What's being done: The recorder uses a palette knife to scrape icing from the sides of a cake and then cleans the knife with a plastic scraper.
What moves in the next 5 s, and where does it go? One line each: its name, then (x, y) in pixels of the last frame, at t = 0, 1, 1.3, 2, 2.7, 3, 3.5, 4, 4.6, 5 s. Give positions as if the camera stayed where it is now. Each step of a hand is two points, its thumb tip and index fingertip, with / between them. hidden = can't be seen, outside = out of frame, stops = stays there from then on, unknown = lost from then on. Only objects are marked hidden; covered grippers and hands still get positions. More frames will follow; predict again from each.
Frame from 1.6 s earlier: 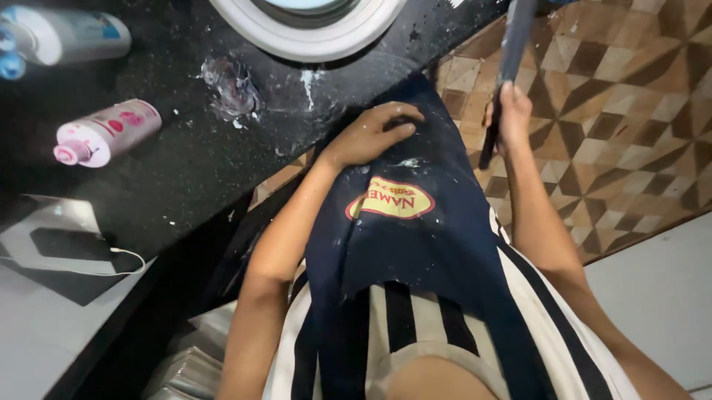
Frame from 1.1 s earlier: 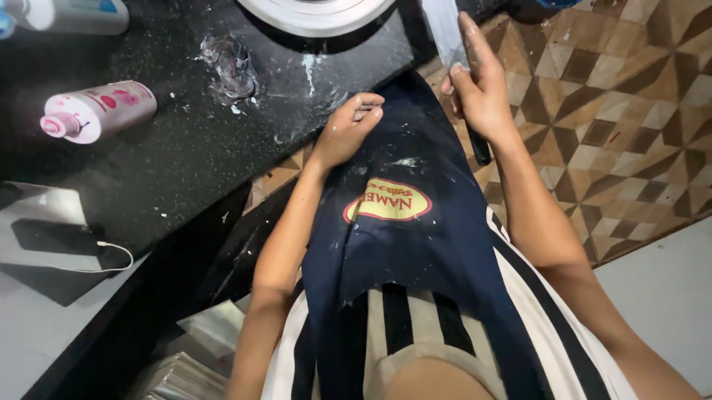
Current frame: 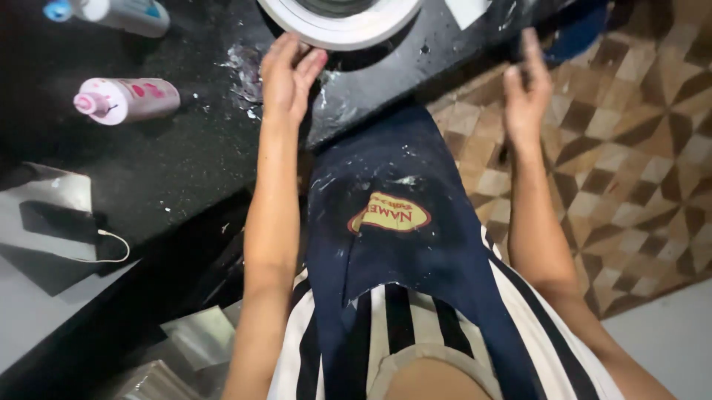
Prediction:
long palette knife with black handle: (518, 78) (281, 47) (230, 40) (266, 42) (437, 91) (536, 42) outside (429, 32) (419, 8) (415, 10)
round turntable with blue iced cake: (339, 9) outside outside outside outside outside outside stops
crumpled icing-stained wiping rag: (247, 78) (213, 65) (184, 81) (259, 76) (236, 26) stops
left hand: (292, 41)/(299, 32) (214, 83)/(217, 75) (206, 105)/(208, 93) (291, 84)/(274, 62) outside outside (442, 91)/(441, 123) (391, 122)/(371, 138) (390, 58)/(404, 97) (390, 59)/(400, 106)
right hand: (509, 71)/(525, 42) (347, 87)/(345, 69) (303, 87)/(308, 80) (311, 80)/(310, 65) (451, 138)/(435, 110) (525, 88)/(514, 57) outside outside/(409, 6) outside/(395, 2) outside/(390, 6)

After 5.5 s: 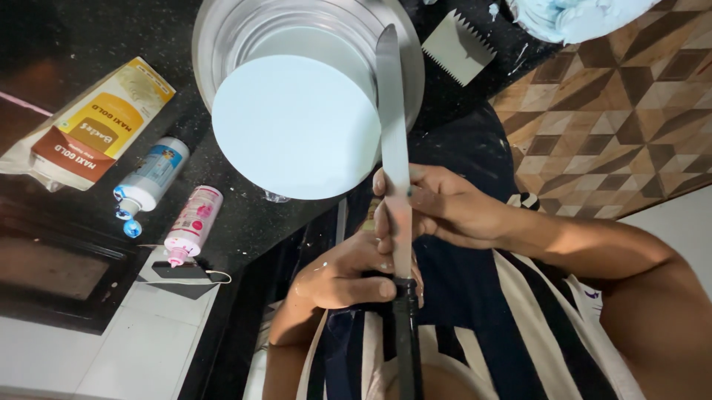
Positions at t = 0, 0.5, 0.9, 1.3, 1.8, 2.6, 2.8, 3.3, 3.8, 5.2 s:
long palette knife with black handle: (399, 211) (400, 214) (398, 216) (396, 218) (430, 180) (542, 13) (556, 66) (506, 123) (448, 217) (422, 184)
round turntable with blue iced cake: (308, 76) (308, 76) (308, 76) (308, 76) (308, 76) (271, 19) (277, 11) (291, 40) stops
left hand: (392, 295)/(413, 290) (393, 297)/(413, 298) (390, 296)/(410, 297) (390, 296)/(411, 301) (372, 248)/(382, 244) (203, 82)/(210, 63) (150, 28)/(162, 5) (455, 203)/(462, 199) (425, 312)/(407, 301) (406, 278)/(399, 266)
right hand: (416, 189)/(379, 191) (413, 193)/(379, 195) (407, 193)/(378, 196) (402, 197)/(376, 199) (458, 141)/(406, 133) (546, 23)/(526, 45) (559, 81)/(534, 92) (559, 108)/(513, 78) (482, 196)/(432, 191) (454, 161)/(410, 169)

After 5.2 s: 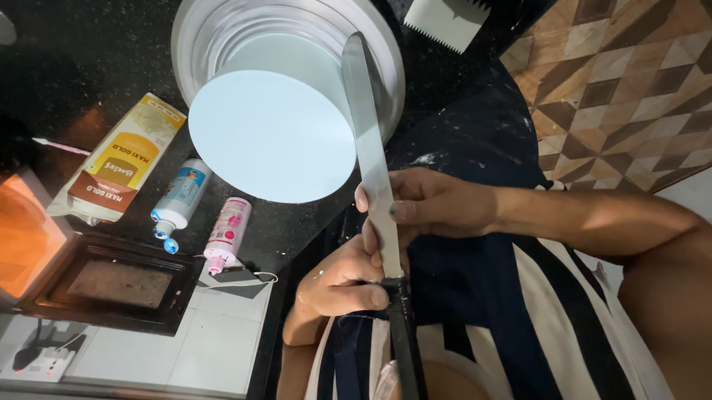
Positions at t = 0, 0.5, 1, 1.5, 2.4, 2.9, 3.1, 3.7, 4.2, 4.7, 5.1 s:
left hand: (382, 302)/(378, 290) (380, 301)/(377, 288) (379, 299)/(377, 288) (379, 299)/(375, 288) (378, 299)/(380, 294) (375, 298)/(377, 297) (374, 298)/(377, 294) (374, 301)/(390, 293) (376, 298)/(383, 292) (377, 299)/(381, 293) (378, 301)/(391, 296)

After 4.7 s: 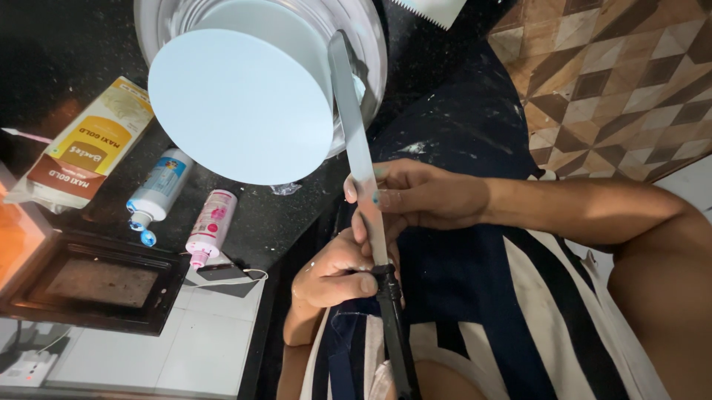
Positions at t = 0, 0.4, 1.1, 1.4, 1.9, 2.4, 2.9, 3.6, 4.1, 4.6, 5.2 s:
long palette knife with black handle: (373, 217) (373, 218) (374, 220) (375, 220) (375, 221) (375, 221) (373, 220) (494, 61) outside outside (270, 9)
round turntable with blue iced cake: (259, 57) (259, 57) (259, 57) (259, 57) (259, 57) (259, 57) (259, 57) (252, 56) (235, 46) (187, 39) (201, 71)
left hand: (370, 287)/(374, 281) (370, 288)/(384, 284) (370, 290)/(385, 283) (371, 288)/(384, 280) (370, 288)/(382, 283) (372, 288)/(378, 284) (367, 288)/(372, 283) (164, 104)/(167, 70) (193, 123)/(192, 96) (210, 130)/(206, 100) (253, 141)/(255, 120)
right hand: (378, 196)/(354, 202) (375, 197)/(355, 204) (377, 200)/(354, 205) (381, 193)/(356, 205) (379, 194)/(355, 206) (379, 196)/(356, 206) (379, 200)/(354, 203) outside outside outside outside

